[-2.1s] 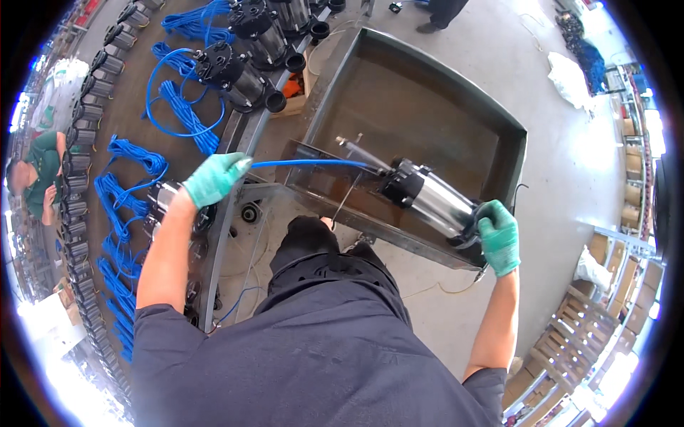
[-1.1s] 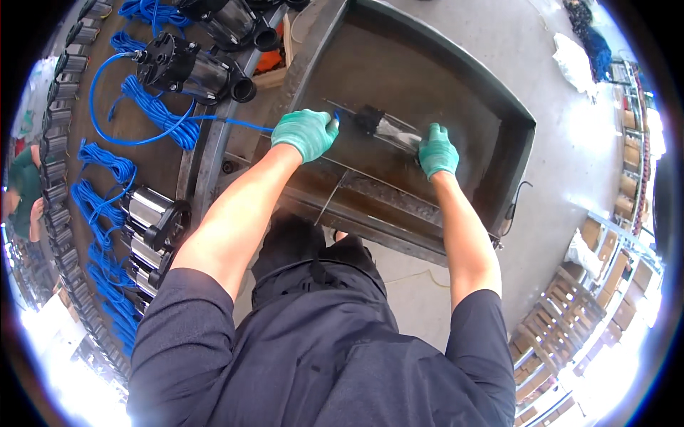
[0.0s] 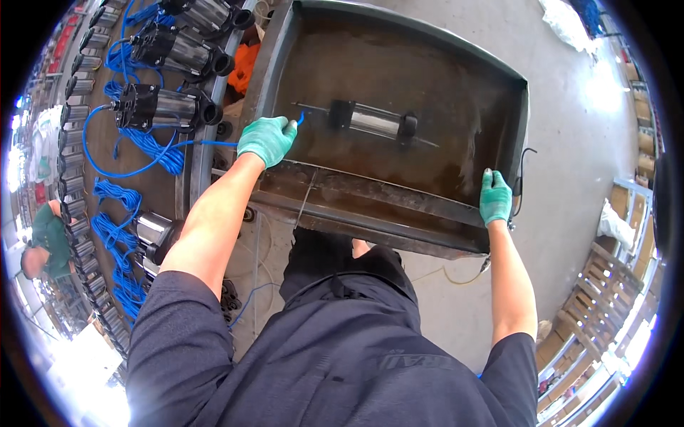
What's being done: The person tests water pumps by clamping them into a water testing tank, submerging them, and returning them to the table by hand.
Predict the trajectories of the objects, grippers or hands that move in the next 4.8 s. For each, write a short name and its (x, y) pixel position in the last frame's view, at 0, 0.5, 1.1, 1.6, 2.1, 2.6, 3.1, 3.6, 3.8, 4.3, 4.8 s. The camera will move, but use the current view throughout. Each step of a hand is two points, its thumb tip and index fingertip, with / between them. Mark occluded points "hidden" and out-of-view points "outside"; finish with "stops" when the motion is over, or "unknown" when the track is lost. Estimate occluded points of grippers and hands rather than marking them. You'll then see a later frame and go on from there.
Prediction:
steel and black water pump: (373, 121) (373, 121) (373, 121) (373, 121) (373, 121) (382, 121) (386, 126) (371, 133) stops
short metal T-handle fitting: (426, 142) (426, 142) (426, 142) (426, 142) (426, 142) (429, 142) (420, 146) (402, 159) (398, 162) (394, 158) (392, 158)
left hand: (295, 122)/(284, 130) (292, 121)/(280, 130) (291, 120)/(278, 130) (291, 121)/(278, 130) (286, 121)/(280, 117) (386, 118)/(377, 111) (396, 124)/(385, 119) (372, 133)/(362, 128) (371, 134)/(360, 129) (369, 132)/(359, 126) (367, 130)/(357, 125)

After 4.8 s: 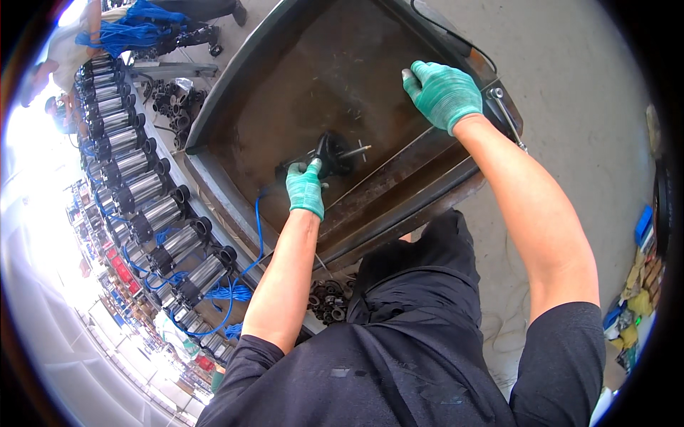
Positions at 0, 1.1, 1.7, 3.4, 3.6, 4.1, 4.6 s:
steel and black water pump: (318, 158) (326, 156) (300, 178) hidden hidden hidden hidden
bundled blue power cable: (228, 292) (228, 292) (228, 292) (274, 321) (282, 321) (275, 342) (281, 364)
short metal T-handle fitting: (357, 151) (370, 134) (377, 116) hidden hidden hidden hidden
small black power connector: hidden hidden hidden (399, 361) (377, 371) (331, 386) (339, 386)
left hand: (316, 158)/(307, 162) (323, 156)/(319, 154) (322, 237)/(320, 229) (399, 360)/(401, 359) (378, 375)/(378, 372) (332, 388)/(330, 385) (336, 385)/(333, 385)

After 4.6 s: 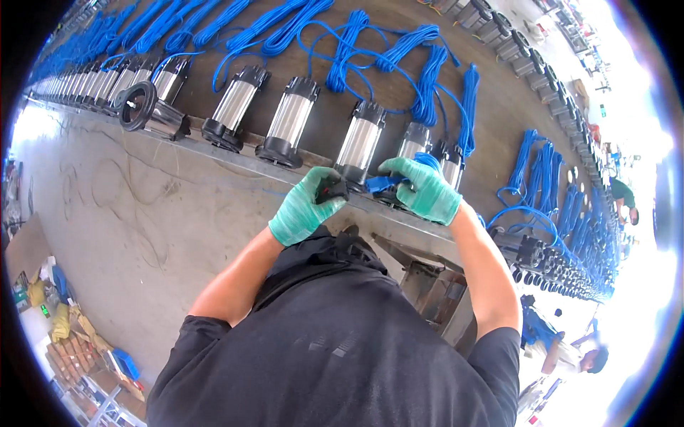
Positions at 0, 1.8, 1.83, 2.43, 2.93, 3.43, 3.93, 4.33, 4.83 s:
bundled blue power cable: (436, 169) (460, 192) stops
small black power connector: (332, 190) (364, 143) (365, 141) (357, 117) (360, 119) (365, 127) (368, 130) stops
left hand: (344, 202)/(339, 176) (379, 150)/(373, 136) (379, 150)/(373, 136) (370, 127)/(361, 117) (371, 124)/(364, 118) (376, 133)/(372, 123) (377, 134)/(375, 126) stops
right hand: (402, 187)/(385, 174) (427, 357)/(431, 356) (426, 358)/(430, 357) (418, 346)/(417, 342) (426, 343)/(420, 342) stops

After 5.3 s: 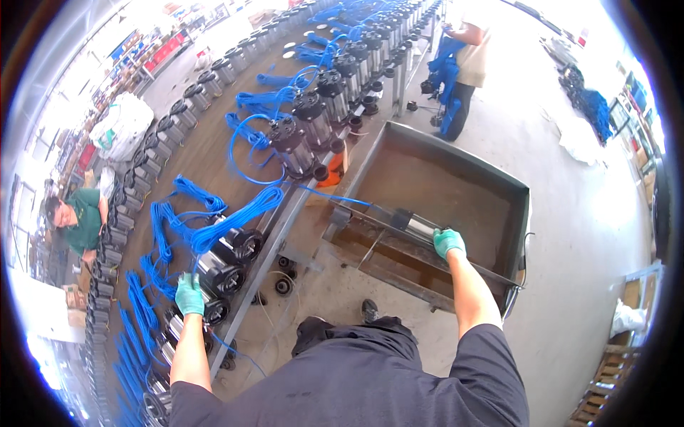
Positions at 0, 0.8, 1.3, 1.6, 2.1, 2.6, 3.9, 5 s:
steel and black water pump: (420, 226) hidden hidden hidden hidden (350, 233) (449, 233) (441, 230)
short metal T-handle fitting: hidden hidden hidden hidden hidden hidden (449, 247) (436, 251)
small black power connector: (192, 282) (222, 344) (235, 328) (234, 324) (238, 323) (233, 335) hidden hidden
left hand: (195, 275)/(190, 275) (228, 342)/(218, 337) (234, 326)/(231, 325) (239, 323)/(235, 322) (239, 323)/(235, 320) (236, 335)/(231, 330) (443, 230)/(438, 230) (423, 231)/(418, 229)
right hand: (437, 229)/(443, 235) (377, 206)/(379, 203) (206, 325)/(196, 321) (213, 313)/(205, 310) (216, 319)/(206, 312) (280, 285)/(275, 273) (492, 247)/(489, 254) (489, 246)/(487, 255)

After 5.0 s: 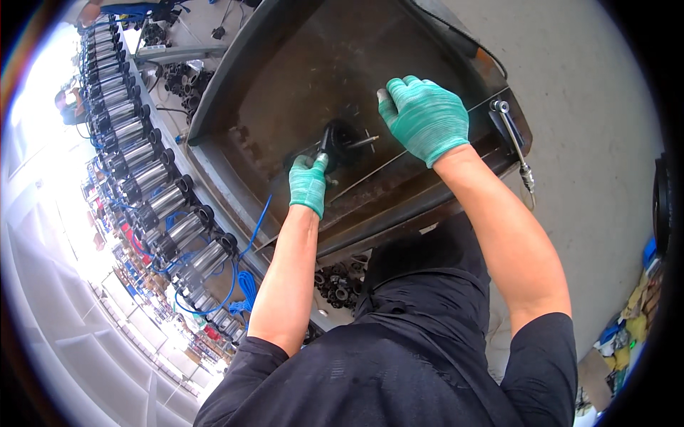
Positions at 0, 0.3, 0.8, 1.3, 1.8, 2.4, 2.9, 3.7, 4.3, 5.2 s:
steel and black water pump: (324, 151) (323, 150) (322, 149) (255, 221) (269, 303) (342, 238) (315, 261) (315, 264) (317, 262) (325, 252)
long metal T-handle fitting: hidden hidden hidden hidden (253, 299) (296, 242) (294, 250) (293, 254) (287, 258) (296, 249)
short metal T-handle fitting: (364, 142) (366, 142) (365, 140) (320, 179) (342, 227) (408, 196) (410, 202) (401, 204) (404, 204) (418, 196)
left hand: (326, 153)/(319, 160) (326, 153)/(318, 160) (326, 150)/(318, 160) (261, 202)/(258, 216) (304, 259)/(296, 271) (305, 261)/(298, 246) (272, 256)/(283, 245) (291, 266)/(283, 253) (277, 265)/(274, 250) (279, 251)/(287, 243)
right hand: (386, 91)/(402, 96) (388, 91)/(402, 95) (388, 89)/(402, 93) (333, 172)/(327, 144) (351, 222)/(348, 214) (399, 196)/(397, 187) (400, 193)/(409, 202) (397, 206)/(392, 192) (394, 206)/(406, 197) (424, 207)/(404, 195)

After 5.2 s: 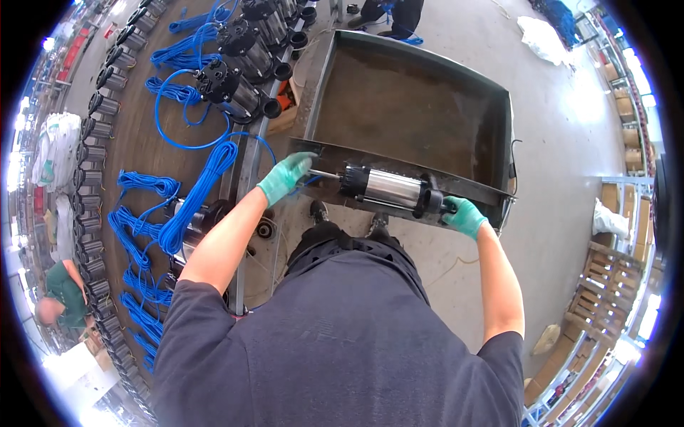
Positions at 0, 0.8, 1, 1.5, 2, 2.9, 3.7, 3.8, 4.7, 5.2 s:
steel and black water pump: (391, 190) (390, 188) (390, 188) (390, 188) (390, 188) (416, 186) (359, 182) (343, 179) (408, 185) (417, 186)
bundled blue power cable: (198, 194) (198, 194) (198, 194) (198, 194) (198, 194) (198, 194) (198, 194) (198, 194) (198, 194) (188, 208)
long metal T-handle fitting: (323, 174) (309, 154) (305, 158) (295, 155) (295, 155) hidden hidden hidden hidden hidden
short metal T-handle fitting: (448, 208) (449, 205) (449, 206) (498, 231) hidden hidden hidden hidden hidden hidden
left hand: (311, 162)/(313, 164) (290, 148)/(292, 164) (289, 147)/(291, 163) (287, 190)/(273, 192) (306, 187)/(302, 191) (376, 165)/(368, 162) (262, 158)/(264, 168) (265, 158)/(266, 167) (360, 162)/(354, 158) (236, 169)/(220, 155)
right hand: (447, 216)/(437, 203) (445, 213)/(444, 204) (447, 212)/(446, 206) (499, 227)/(503, 223) (472, 203)/(476, 200) (433, 197)/(432, 190) (406, 189)/(414, 177) (385, 186)/(396, 175) (428, 191)/(428, 185) (417, 179)/(418, 170)

